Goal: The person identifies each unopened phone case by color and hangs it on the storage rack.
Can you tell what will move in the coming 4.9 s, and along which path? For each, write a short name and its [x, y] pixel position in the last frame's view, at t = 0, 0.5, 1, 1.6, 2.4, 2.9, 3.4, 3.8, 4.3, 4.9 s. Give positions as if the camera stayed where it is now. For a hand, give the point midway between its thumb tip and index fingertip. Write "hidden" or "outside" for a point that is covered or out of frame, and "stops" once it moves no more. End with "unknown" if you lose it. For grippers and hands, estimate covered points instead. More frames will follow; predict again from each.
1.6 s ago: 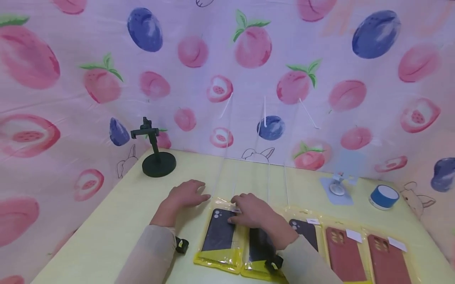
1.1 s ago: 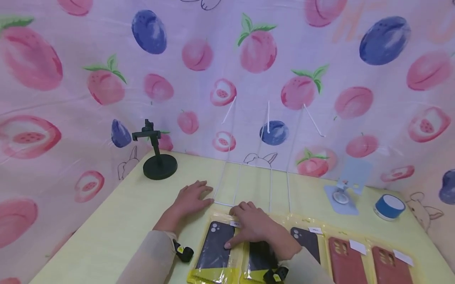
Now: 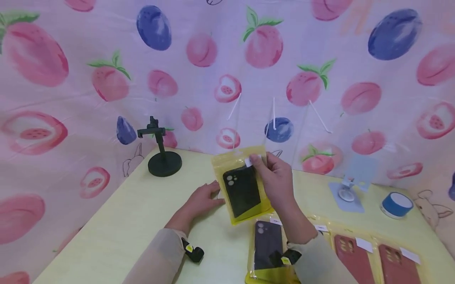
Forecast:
black phone case in yellow pouch: [243, 186] [234, 156] [231, 153] [231, 131] [235, 129] stops
right hand: [250, 157] [242, 132] [237, 127] [243, 119] [257, 142] [267, 162] [267, 191] [272, 208] [271, 214] [269, 214]

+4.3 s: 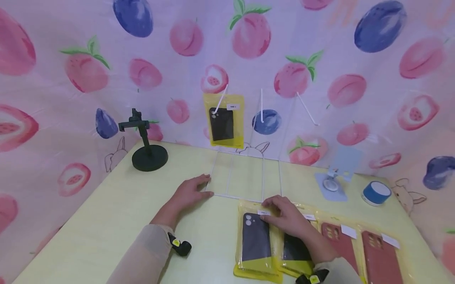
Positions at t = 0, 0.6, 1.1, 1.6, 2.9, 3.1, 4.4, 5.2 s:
black phone case in yellow pouch: [257, 240] [254, 240] [252, 244] [253, 243] [254, 232] [253, 229] [222, 152] [220, 147]
right hand: [259, 207] [257, 207] [257, 213] [258, 211] [264, 196] [264, 194] [227, 124] [226, 116]

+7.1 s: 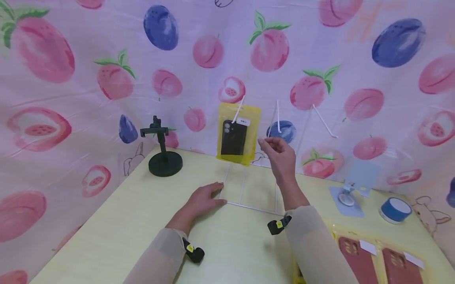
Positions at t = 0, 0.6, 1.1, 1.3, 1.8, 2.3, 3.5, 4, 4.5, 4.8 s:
black phone case in yellow pouch: [300, 268] [300, 268] [300, 268] [300, 268] [300, 268] [333, 254] [335, 250] [334, 250] [333, 240] [348, 239]
right hand: [260, 141] [270, 149] [289, 164] [303, 173] [318, 205] [314, 214] [318, 211] [319, 210] [327, 200] [328, 195]

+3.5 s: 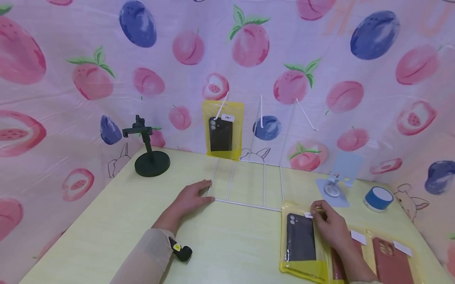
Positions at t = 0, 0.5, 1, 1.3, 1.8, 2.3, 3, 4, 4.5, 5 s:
black phone case in yellow pouch: [302, 241] [301, 241] [297, 230] [298, 226] [287, 210] [279, 201] [247, 184] [220, 154] [220, 153] [220, 148]
right hand: [304, 204] [306, 203] [312, 193] [312, 188] [304, 179] [292, 171] [257, 152] [226, 122] stops

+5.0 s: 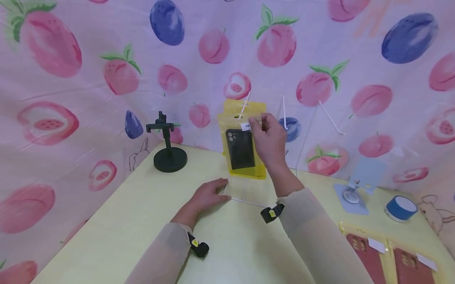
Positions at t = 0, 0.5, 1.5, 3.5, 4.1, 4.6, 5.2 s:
black phone case in yellow pouch: [242, 148] [240, 140] stops
red phone case in yellow pouch: [367, 256] [367, 256] [367, 256] [367, 256] [379, 265] stops
right hand: [249, 120] [253, 119] [267, 138] unknown

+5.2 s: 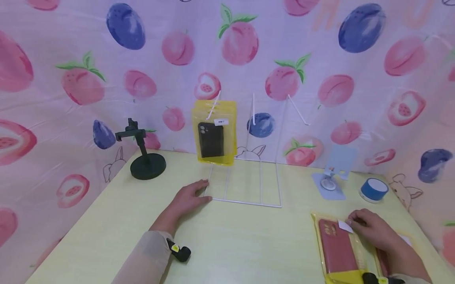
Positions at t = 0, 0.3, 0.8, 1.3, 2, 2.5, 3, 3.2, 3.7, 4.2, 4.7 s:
red phone case in yellow pouch: [339, 248] [340, 247] [339, 247] [337, 243] [300, 204] [258, 169] [252, 158] [250, 158] [250, 151] [250, 137] [248, 134]
right hand: [337, 215] [339, 210] [334, 208] [336, 201] [314, 172] [271, 135] [266, 126] [266, 125] [263, 122] [265, 114] [265, 114]

